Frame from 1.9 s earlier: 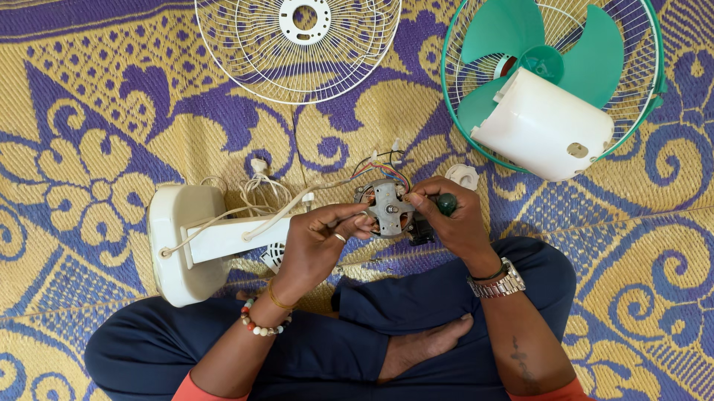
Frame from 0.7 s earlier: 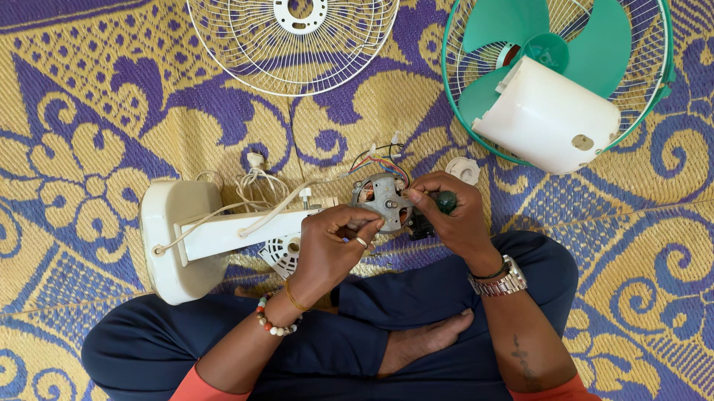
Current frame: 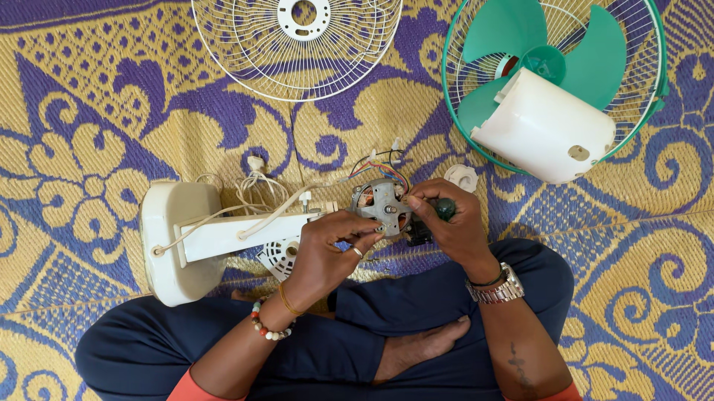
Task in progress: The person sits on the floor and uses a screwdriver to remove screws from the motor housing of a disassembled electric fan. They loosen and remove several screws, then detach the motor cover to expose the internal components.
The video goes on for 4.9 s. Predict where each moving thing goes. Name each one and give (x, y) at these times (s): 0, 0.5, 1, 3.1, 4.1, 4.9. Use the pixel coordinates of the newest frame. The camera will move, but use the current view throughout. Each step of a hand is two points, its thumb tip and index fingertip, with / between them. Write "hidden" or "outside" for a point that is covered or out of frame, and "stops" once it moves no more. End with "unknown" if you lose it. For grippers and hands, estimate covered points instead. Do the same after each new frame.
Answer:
green-handled screwdriver: (443, 208) (443, 209) (443, 210) (441, 217) (460, 226) (436, 239)
right hand: (412, 202)/(414, 200) (413, 202)/(414, 201) (413, 202)/(414, 201) (408, 208)/(409, 203) (428, 213)/(429, 211) (403, 236)/(408, 237)

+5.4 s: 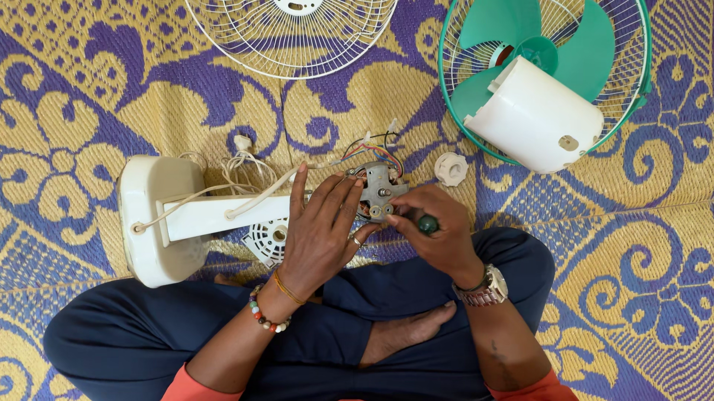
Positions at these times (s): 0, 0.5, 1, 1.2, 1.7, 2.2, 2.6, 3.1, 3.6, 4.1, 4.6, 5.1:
green-handled screwdriver: (426, 224) (423, 223) (424, 224) (425, 225) (425, 225) (427, 224) (426, 224) (425, 225) (426, 224) (427, 224) (432, 222) (491, 193)
right hand: (391, 218)/(396, 201) (388, 215)/(391, 202) (391, 215)/(393, 203) (391, 216)/(394, 202) (392, 214)/(396, 202) (393, 216)/(397, 202) (392, 219)/(397, 203) (391, 219)/(396, 205) (392, 218)/(397, 204) (392, 217)/(397, 203) (399, 214)/(403, 202) (459, 177)/(466, 177)

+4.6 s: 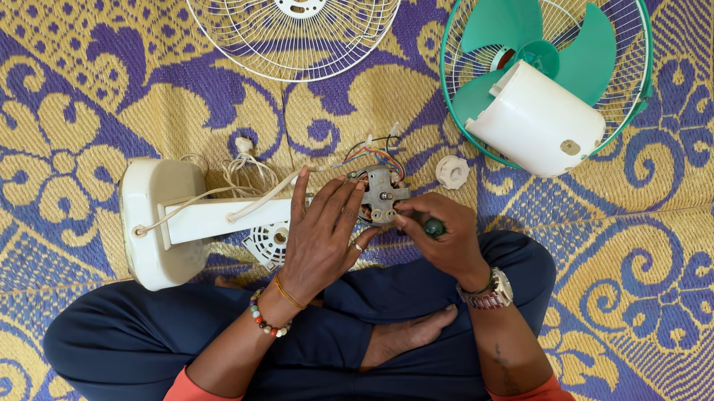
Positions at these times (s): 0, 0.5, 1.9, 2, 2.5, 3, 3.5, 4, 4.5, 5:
green-handled screwdriver: (432, 226) (491, 197) (421, 346) (404, 367) (399, 363) (365, 297) (341, 301) (402, 381) (365, 380) outside
black oscillation gearbox with white knob: hidden (411, 228) (358, 336) (345, 353) outside outside outside outside outside outside
left hand: (375, 231)/(359, 183) (378, 242)/(364, 194) (359, 338)/(343, 282) (358, 348)/(349, 285) outside/(206, 365) outside/(20, 329) (201, 400)/(46, 332) outside/(187, 379) outside (242, 370)/(181, 282)
right hand: (399, 218)/(403, 205) (459, 181)/(466, 181) (377, 339)/(376, 301) (356, 357)/(355, 320) (352, 341)/(362, 315) (333, 294)/(337, 269) (309, 298)/(318, 279) (360, 350)/(355, 308) (298, 337)/(295, 320) outside

